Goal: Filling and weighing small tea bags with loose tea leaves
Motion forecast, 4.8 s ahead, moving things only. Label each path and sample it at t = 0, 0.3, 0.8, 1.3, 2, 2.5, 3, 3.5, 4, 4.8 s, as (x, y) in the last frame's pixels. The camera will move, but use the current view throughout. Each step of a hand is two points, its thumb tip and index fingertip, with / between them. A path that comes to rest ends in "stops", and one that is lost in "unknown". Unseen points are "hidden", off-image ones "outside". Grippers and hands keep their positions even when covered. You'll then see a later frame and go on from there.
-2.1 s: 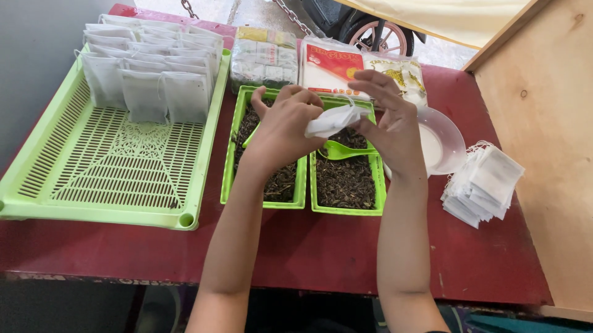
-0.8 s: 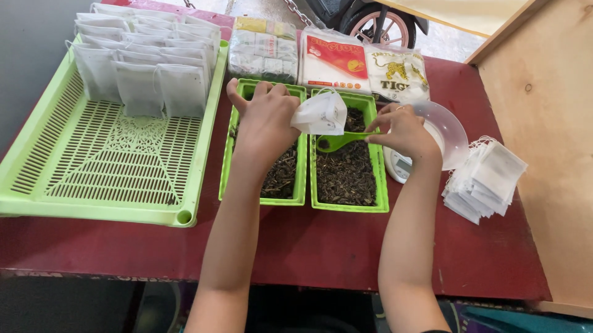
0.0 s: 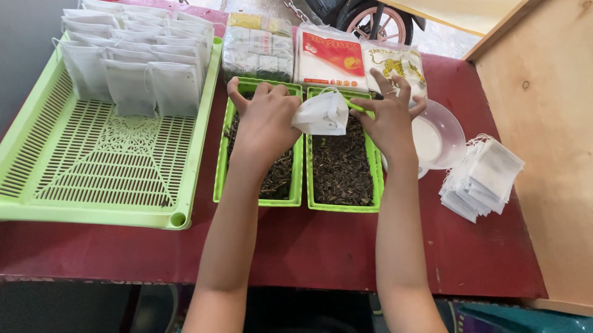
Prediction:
white drawstring tea bag: (322, 114) (318, 113) (319, 115) (319, 117) (317, 119) (316, 119) (304, 124) (319, 131) (323, 119) (324, 109)
green plastic spoon: (350, 107) (349, 130) (342, 136) (351, 141) (344, 135) (351, 126) (373, 114) (365, 115) (361, 105) (389, 98)
left hand: (290, 123)/(295, 113) (285, 126)/(292, 114) (286, 126)/(293, 114) (287, 127)/(292, 114) (282, 127)/(289, 120) (280, 126)/(288, 121) (268, 131)/(273, 131) (284, 139)/(288, 140) (313, 145)/(297, 129) (314, 134)/(299, 129)
right hand: (350, 112)/(351, 105) (359, 131)/(358, 126) (353, 131)/(353, 125) (362, 134)/(363, 131) (352, 128)/(353, 126) (362, 115)/(363, 116) (399, 98)/(400, 101) (393, 98)/(393, 100) (389, 104)/(389, 97) (424, 105)/(428, 95)

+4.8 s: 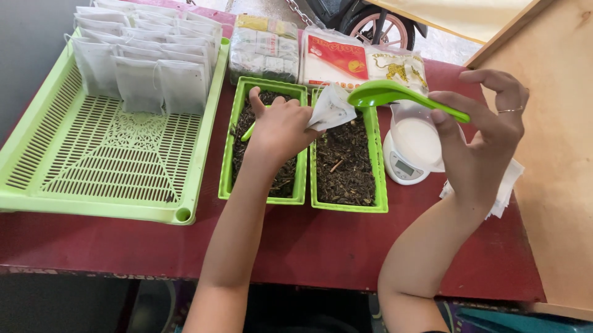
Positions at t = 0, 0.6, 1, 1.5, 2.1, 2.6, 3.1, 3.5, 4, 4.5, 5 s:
white drawstring tea bag: (331, 109) (334, 107) (337, 101) (344, 100) (358, 88) (364, 84) (358, 106) (357, 118) (343, 120) (352, 118) (348, 131)
green plastic spoon: (400, 93) (353, 131) (350, 141) stops
left hand: (320, 133)/(305, 128) (320, 131)/(305, 121) (321, 126)/(309, 116) (333, 136)/(322, 107) (340, 124)/(329, 100) (331, 115)/(328, 109) (336, 130)/(328, 121) (352, 129)/(338, 90) (340, 101)/(330, 104) (339, 110)/(321, 62) (350, 119)/(344, 111)
right hand: (431, 104)/(435, 95) (370, 120)/(373, 127) (363, 114)/(368, 107) (358, 106)/(362, 102) (344, 111)/(351, 113) (350, 109)/(367, 116) (357, 110)/(361, 92) (356, 111)/(368, 105) (353, 119)/(354, 101) (358, 108)/(371, 106) (352, 117)/(370, 113)

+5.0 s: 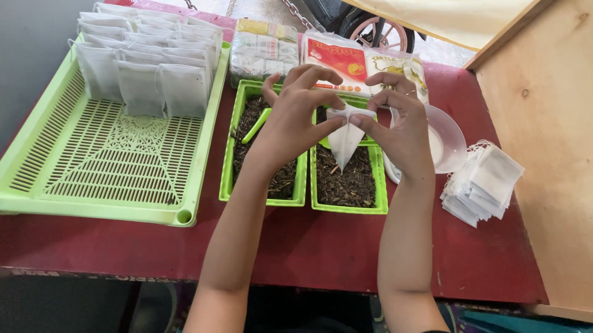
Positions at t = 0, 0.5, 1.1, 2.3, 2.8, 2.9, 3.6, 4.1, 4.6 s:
white drawstring tea bag: (346, 133) (341, 129) (347, 122) (332, 114) stops
green plastic spoon: (347, 142) (347, 142) (347, 142) (332, 134) (335, 135) (336, 135) (353, 137) (369, 124) (343, 138)
left hand: (347, 122)/(341, 114) (336, 117)/(333, 112) (335, 149)/(328, 130) (309, 129)/(306, 114) (309, 129)/(306, 114) (310, 130)/(305, 113) (308, 128)/(305, 117) stops
right hand: (349, 119)/(367, 116) (357, 117)/(365, 109) (372, 115)/(380, 106) (363, 121)/(363, 117) (364, 122)/(361, 116) (362, 127)/(362, 123) (371, 127)/(371, 126) (389, 113)/(389, 113) (362, 129)/(362, 124)

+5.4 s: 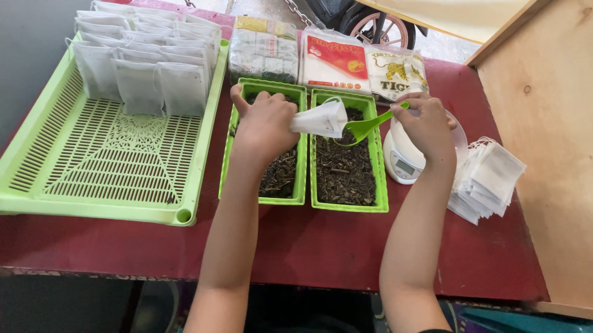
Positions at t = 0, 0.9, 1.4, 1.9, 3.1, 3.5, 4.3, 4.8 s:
white drawstring tea bag: (321, 120) (324, 118) (315, 109) (322, 107) (354, 85) (365, 82) (346, 76) (360, 84)
green plastic spoon: (370, 124) (368, 100) (379, 103) (355, 138) stops
left hand: (293, 128)/(290, 121) (315, 145)/(301, 130) (304, 136)/(290, 123) (311, 134)/(296, 121) (339, 121)/(332, 102) (339, 118)/(340, 119) (347, 122)/(338, 101) (343, 132)/(341, 113)
right hand: (391, 112)/(391, 114) (394, 105)/(390, 93) (406, 95)/(409, 97) (375, 119)/(379, 114) (343, 116)/(353, 101) (350, 110)/(359, 90) (348, 116)/(351, 98) (347, 113)/(352, 107)

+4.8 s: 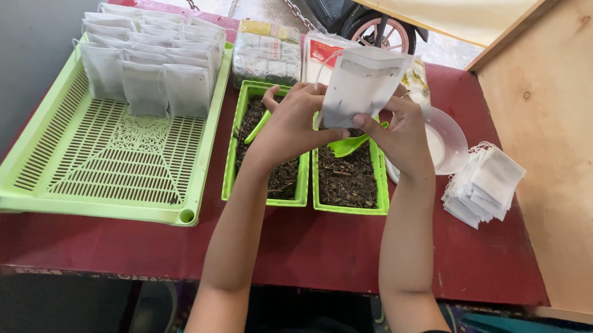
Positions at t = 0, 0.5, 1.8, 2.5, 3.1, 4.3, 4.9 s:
white drawstring tea bag: (362, 88) (374, 108) (363, 89) (371, 108) (358, 111) (347, 120) (342, 123)
left hand: (344, 134)/(343, 116) (350, 138)/(348, 125) (347, 125)/(344, 111) (351, 124)/(351, 120) (349, 122)/(346, 102) (353, 120)/(330, 69) (345, 107)/(346, 102)
right hand: (349, 116)/(354, 110) (353, 117)/(362, 89) (357, 108)/(359, 98) (361, 105)/(363, 87) (356, 111)/(362, 97) (366, 104)/(368, 103) (360, 105)/(366, 103)

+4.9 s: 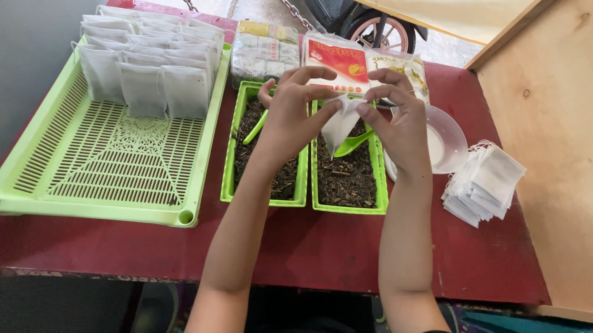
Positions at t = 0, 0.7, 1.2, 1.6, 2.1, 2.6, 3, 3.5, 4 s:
white drawstring tea bag: (340, 122) (341, 116) (344, 115) (337, 111) (339, 112) (336, 113) (322, 115) (325, 125) (322, 126)
green plastic spoon: (355, 142) (355, 142) (355, 142) (355, 141) (343, 133) (355, 130) (379, 115) (383, 104) (372, 98)
left hand: (343, 106)/(344, 102) (356, 145)/(352, 96) (335, 144)/(330, 128) (323, 138)/(318, 125) (327, 137)/(319, 125) (323, 139)/(317, 124) (304, 134)/(297, 125) (299, 139)/(300, 139) (321, 134)/(317, 137)
right hand: (358, 104)/(364, 103) (362, 105)/(364, 102) (385, 108)/(375, 91) (375, 130)/(379, 129) (365, 126)/(364, 121) (373, 119)/(372, 116) (408, 101)/(409, 104) (418, 91)/(414, 92) (406, 105)/(403, 98)

